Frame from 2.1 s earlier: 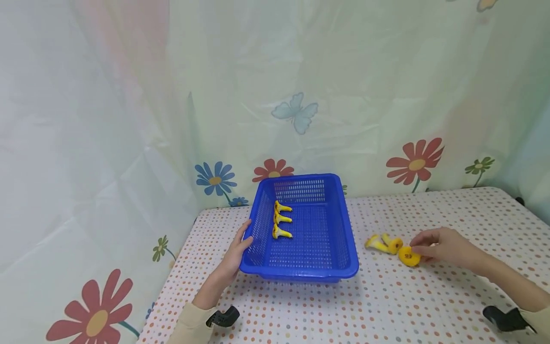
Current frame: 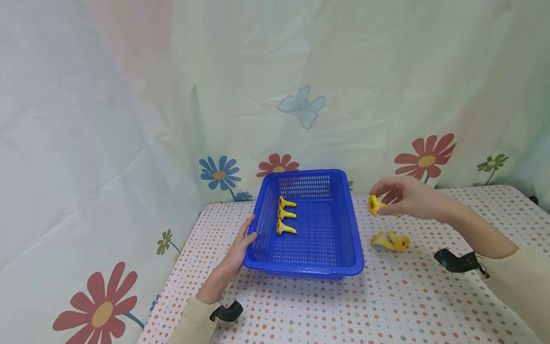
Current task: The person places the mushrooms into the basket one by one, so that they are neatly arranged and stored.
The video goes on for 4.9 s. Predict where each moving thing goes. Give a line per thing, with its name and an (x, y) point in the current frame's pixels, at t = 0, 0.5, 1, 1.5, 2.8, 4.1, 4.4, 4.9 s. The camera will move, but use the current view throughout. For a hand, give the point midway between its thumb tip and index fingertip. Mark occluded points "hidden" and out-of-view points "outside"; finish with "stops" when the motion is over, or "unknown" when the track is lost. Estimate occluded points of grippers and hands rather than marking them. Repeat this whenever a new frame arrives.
yellow mushroom: (376, 204) (340, 186) (314, 179) (309, 188) (312, 202) stops
right hand: (384, 206) (349, 185) (323, 178) (317, 186) (321, 200) stops

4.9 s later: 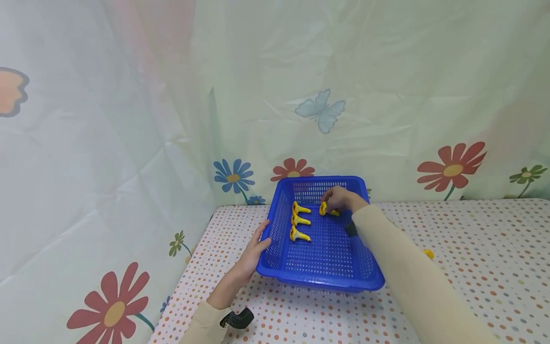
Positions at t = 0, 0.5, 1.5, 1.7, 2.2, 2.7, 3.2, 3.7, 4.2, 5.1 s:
yellow mushroom: (429, 254) (429, 254) (429, 254) (429, 254) (429, 254) (429, 254) (429, 254) (429, 254) (429, 254) (430, 268)
right hand: (337, 206) (339, 207) (338, 205) (338, 204) (337, 188) (355, 172) (403, 199) (437, 246) (441, 257) (436, 268)

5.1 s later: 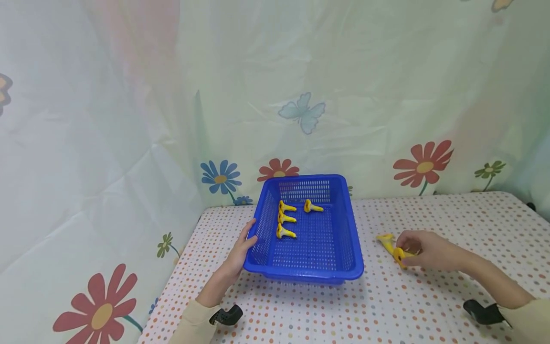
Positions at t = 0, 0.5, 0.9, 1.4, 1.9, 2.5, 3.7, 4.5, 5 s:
yellow mushroom: (403, 255) (395, 238) (367, 216) (333, 205) (314, 200) (311, 207) (310, 219) stops
right hand: (411, 257) (401, 237) (374, 213) (340, 202) (320, 197) (316, 203) (318, 212) stops

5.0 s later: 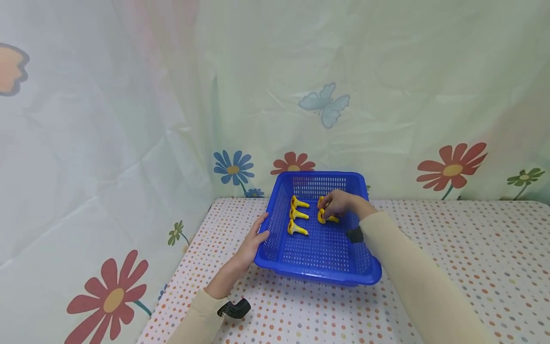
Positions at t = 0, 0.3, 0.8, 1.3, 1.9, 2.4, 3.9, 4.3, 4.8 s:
right hand: (334, 213) (333, 213) (332, 212) (334, 199) (347, 187) (371, 192) (414, 240) (410, 243) (406, 232)

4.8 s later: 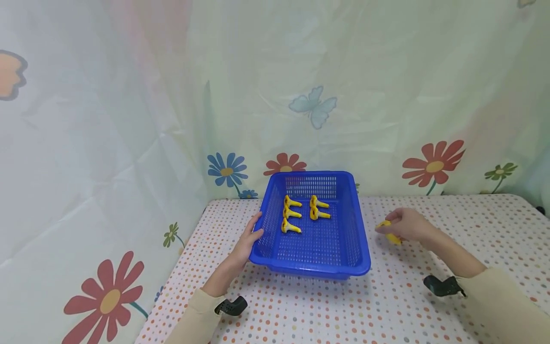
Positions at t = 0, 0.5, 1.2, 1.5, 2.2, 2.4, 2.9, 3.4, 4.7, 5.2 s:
yellow mushroom: (389, 232) (374, 210) (320, 203) (311, 208) (313, 220) (314, 223) (317, 225) stops
right hand: (394, 226) (379, 206) (326, 202) (317, 209) (319, 220) (320, 221) (324, 223) stops

